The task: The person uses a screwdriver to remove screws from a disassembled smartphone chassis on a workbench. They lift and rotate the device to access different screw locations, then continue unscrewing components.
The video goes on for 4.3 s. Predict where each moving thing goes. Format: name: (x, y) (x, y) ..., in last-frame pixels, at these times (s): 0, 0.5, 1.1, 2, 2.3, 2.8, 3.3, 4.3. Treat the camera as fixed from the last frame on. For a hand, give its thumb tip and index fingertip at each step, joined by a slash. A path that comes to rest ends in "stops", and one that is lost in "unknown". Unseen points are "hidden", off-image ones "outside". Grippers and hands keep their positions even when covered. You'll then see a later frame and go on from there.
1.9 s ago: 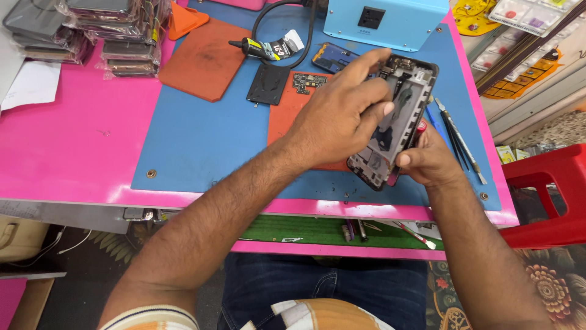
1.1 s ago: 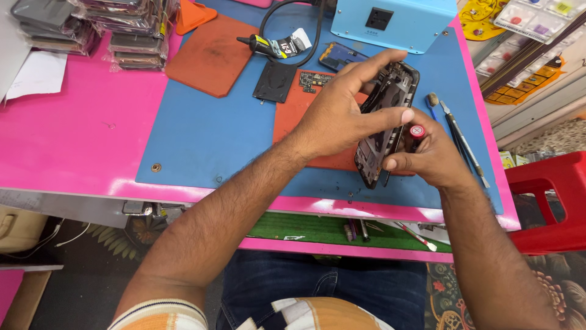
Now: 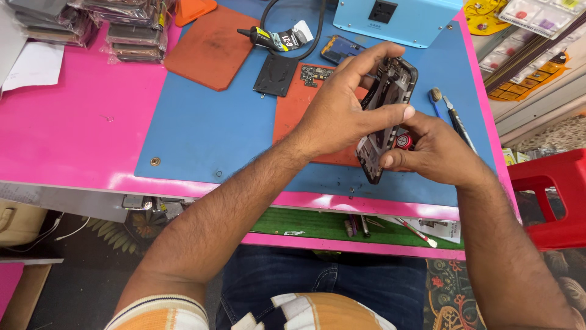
open smartphone chassis: (386, 121) (394, 101) (380, 110) (373, 90) (368, 101) (316, 141) (317, 146) (319, 147)
red-capped precision screwdriver: (404, 143) (438, 124) (430, 121) (414, 134) (409, 143) (454, 122) (406, 144) (410, 136)
small black speaker module with white label: hidden hidden hidden hidden hidden (384, 143) (383, 139) (383, 123)
left hand: (405, 115)/(400, 49) (395, 82)/(378, 31) (383, 84)/(384, 86) (371, 73)/(372, 62) (357, 58)/(366, 61) (349, 110)/(351, 116) (351, 128)/(343, 130) (347, 126)/(354, 120)
right hand: (384, 159)/(377, 125) (397, 126)/(398, 121) (394, 129)/(396, 120) (379, 148)/(379, 139) (374, 159)/(377, 152) (430, 130)/(431, 122) (386, 154)/(397, 145) (384, 136)/(392, 124)

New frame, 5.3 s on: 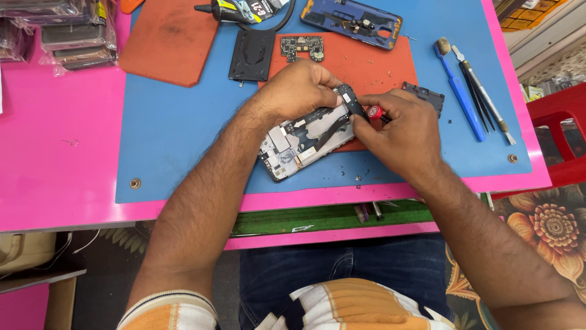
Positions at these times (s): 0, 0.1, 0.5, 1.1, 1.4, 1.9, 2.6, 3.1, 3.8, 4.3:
open smartphone chassis: (309, 136) (310, 135) (311, 135) (314, 121) (311, 114) (304, 108) stops
red-capped precision screwdriver: (379, 116) (379, 115) (380, 117) (380, 93) (381, 87) (396, 59) (403, 56) (376, 57) (375, 60) (371, 64)
left hand: (338, 101)/(344, 92) (339, 101)/(346, 91) (348, 96)/(343, 93) (354, 94)/(350, 87) (354, 150)/(355, 94) (343, 137)/(340, 103) (347, 129)/(343, 99) stops
right hand: (357, 120)/(361, 99) (356, 119)/(360, 98) (352, 120)/(363, 102) (350, 113)/(352, 106) (351, 109)/(358, 102) (398, 63)/(387, 44) (392, 63)/(427, 18) (364, 65)/(393, 24) (362, 67)/(391, 26) (361, 60)/(382, 31)

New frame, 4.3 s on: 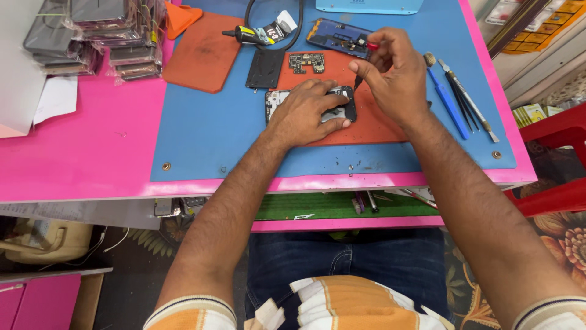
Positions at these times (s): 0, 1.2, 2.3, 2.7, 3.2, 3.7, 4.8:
red-capped precision screwdriver: (363, 67) (350, 60) (363, 59) (382, 87) (373, 96) (365, 69) (373, 39)
right hand: (355, 64)/(371, 40) (347, 62)/(355, 47) (354, 67)/(373, 39) (375, 101)/(369, 79) (369, 101)/(368, 89) (351, 82)/(352, 66) (374, 49)/(388, 3)

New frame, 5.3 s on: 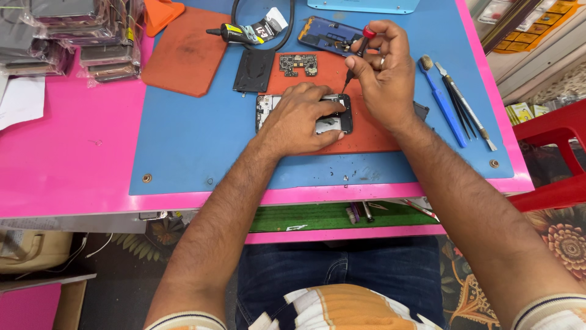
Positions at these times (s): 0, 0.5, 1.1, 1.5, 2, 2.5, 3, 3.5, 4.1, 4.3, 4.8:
red-capped precision screwdriver: (357, 59) (357, 58) (354, 63) (357, 69) (358, 65) (350, 68) (353, 65) (350, 67) (346, 65) (347, 64) (386, 67)
left hand: (337, 137)/(339, 110) (338, 137)/(341, 110) (284, 104)/(286, 95) (296, 128)/(294, 122) (287, 111)/(282, 113) (350, 148)/(350, 111) (352, 148)/(346, 114) (352, 143)/(345, 114) (351, 142)/(345, 114) (349, 140)/(346, 115) (338, 135)/(342, 113)
right hand: (350, 58)/(371, 26) (350, 58)/(371, 25) (354, 56)/(367, 30) (351, 59)/(371, 40) (360, 63)/(369, 39) (342, 61)/(359, 38) (346, 56)/(368, 39) (339, 56)/(363, 37) (344, 60)/(357, 40) (340, 58)/(359, 36) (379, 83)/(376, 57)

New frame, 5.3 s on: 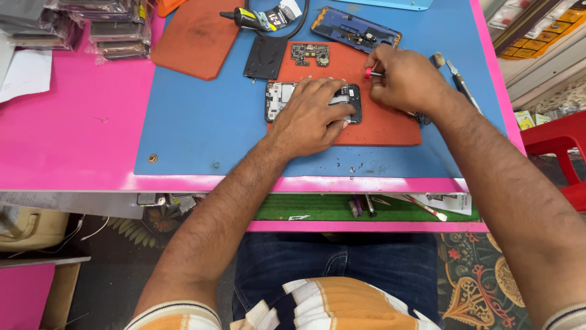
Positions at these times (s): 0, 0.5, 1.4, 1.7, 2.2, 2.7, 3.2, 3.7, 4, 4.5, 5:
red-capped precision screwdriver: (375, 74) (367, 110) (386, 93) (426, 77) (380, 105) (369, 112) (365, 112) (369, 106) (402, 80) (397, 80) (381, 78)
left hand: (341, 123)/(350, 111) (340, 124)/(346, 113) (357, 113)/(354, 111) (369, 88)/(368, 91) (339, 98)/(345, 90) (336, 102)/(349, 98) (336, 102)/(349, 98) (338, 103)/(351, 98) (342, 110)/(351, 99) (348, 112)/(352, 100) (347, 113)/(351, 101)
right hand: (375, 83)/(373, 65) (360, 120)/(360, 97) (372, 102)/(381, 84) (411, 79)/(421, 68) (367, 113)/(373, 96) (359, 116)/(361, 98) (358, 116)/(360, 102) (367, 114)/(361, 93) (399, 83)/(424, 46) (388, 87)/(425, 57) (371, 87)/(404, 54)

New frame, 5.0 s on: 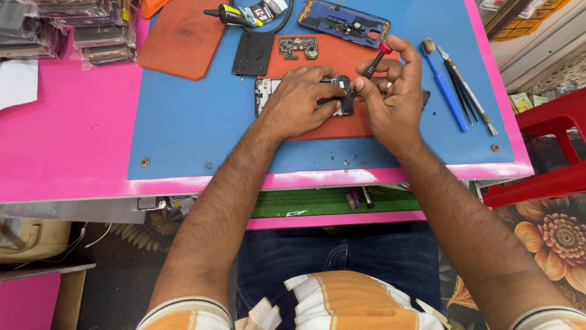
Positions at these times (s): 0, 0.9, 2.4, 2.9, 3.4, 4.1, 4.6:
red-capped precision screwdriver: (370, 71) (365, 75) (354, 77) (364, 81) (365, 78) (357, 73) (361, 76)
right hand: (361, 80)/(392, 45) (351, 89)/(378, 52) (349, 84)/(366, 69) (341, 87)/(376, 68) (343, 85)/(378, 62) (344, 87)/(367, 62) (342, 85)/(373, 62)

